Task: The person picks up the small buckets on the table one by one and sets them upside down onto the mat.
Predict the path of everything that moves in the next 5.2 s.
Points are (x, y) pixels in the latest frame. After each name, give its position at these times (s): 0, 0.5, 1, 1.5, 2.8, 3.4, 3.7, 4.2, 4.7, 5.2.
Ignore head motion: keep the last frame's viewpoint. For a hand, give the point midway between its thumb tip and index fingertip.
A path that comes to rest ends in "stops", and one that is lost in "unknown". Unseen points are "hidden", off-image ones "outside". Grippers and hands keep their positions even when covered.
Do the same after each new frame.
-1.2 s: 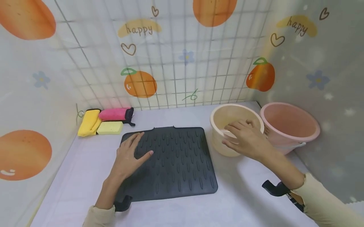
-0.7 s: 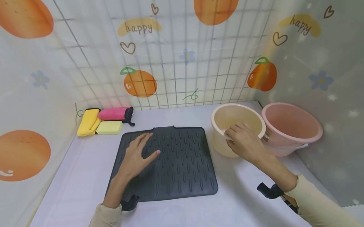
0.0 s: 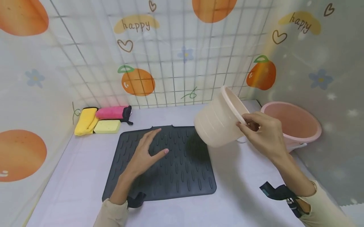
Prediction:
small beige plastic bucket: (221, 119) (211, 122) (203, 129) (177, 126) (126, 134) (99, 130) (85, 126) (83, 131) (88, 135) (108, 135)
left hand: (163, 140) (178, 130) (177, 129) (151, 126) (100, 135) (72, 132) (60, 127) (62, 126) (79, 127) (99, 125)
right hand: (238, 122) (233, 124) (225, 128) (218, 137) (199, 176) (199, 179) stops

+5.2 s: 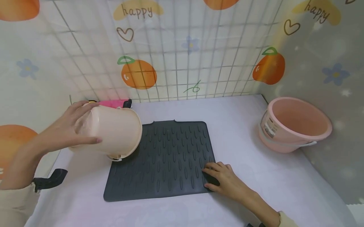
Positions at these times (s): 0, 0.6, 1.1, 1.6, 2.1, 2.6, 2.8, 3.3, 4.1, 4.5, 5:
small beige plastic bucket: (108, 132) (121, 133) (129, 134) (135, 133) stops
left hand: (99, 121) (116, 120) (132, 121) (143, 121) (146, 119) (166, 129) (173, 138) (180, 154) (186, 167) (186, 172) unknown
right hand: (202, 177) (202, 177) (202, 178) (203, 178) (203, 178) (203, 178) (204, 178) (204, 177) (203, 178) (203, 178) (207, 168)

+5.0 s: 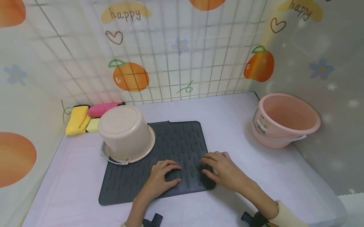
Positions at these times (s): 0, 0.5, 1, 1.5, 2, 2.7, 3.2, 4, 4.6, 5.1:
small pink plastic bucket: (285, 120) (285, 120) (285, 120) (285, 120) (286, 121) (282, 120) (258, 119) (239, 117) (221, 119) (211, 121)
right hand: (200, 166) (221, 144) (242, 127) (257, 117) (263, 120) (270, 120) (269, 110) (261, 107) (249, 108) (240, 110)

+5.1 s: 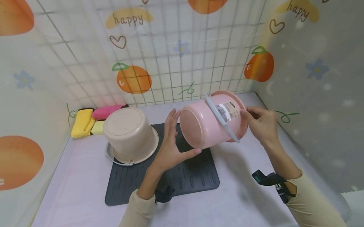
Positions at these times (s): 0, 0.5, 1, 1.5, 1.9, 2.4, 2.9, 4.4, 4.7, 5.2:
small pink plastic bucket: (213, 120) (209, 123) (202, 123) (189, 119) (185, 119) (183, 120) (183, 122) (181, 124) stops
left hand: (187, 131) (192, 127) (188, 126) (175, 118) (173, 116) (173, 115) (178, 113) (181, 111) (184, 111) (191, 111)
right hand: (241, 110) (235, 114) (230, 118) (218, 140) (207, 158) (202, 173) (202, 178) stops

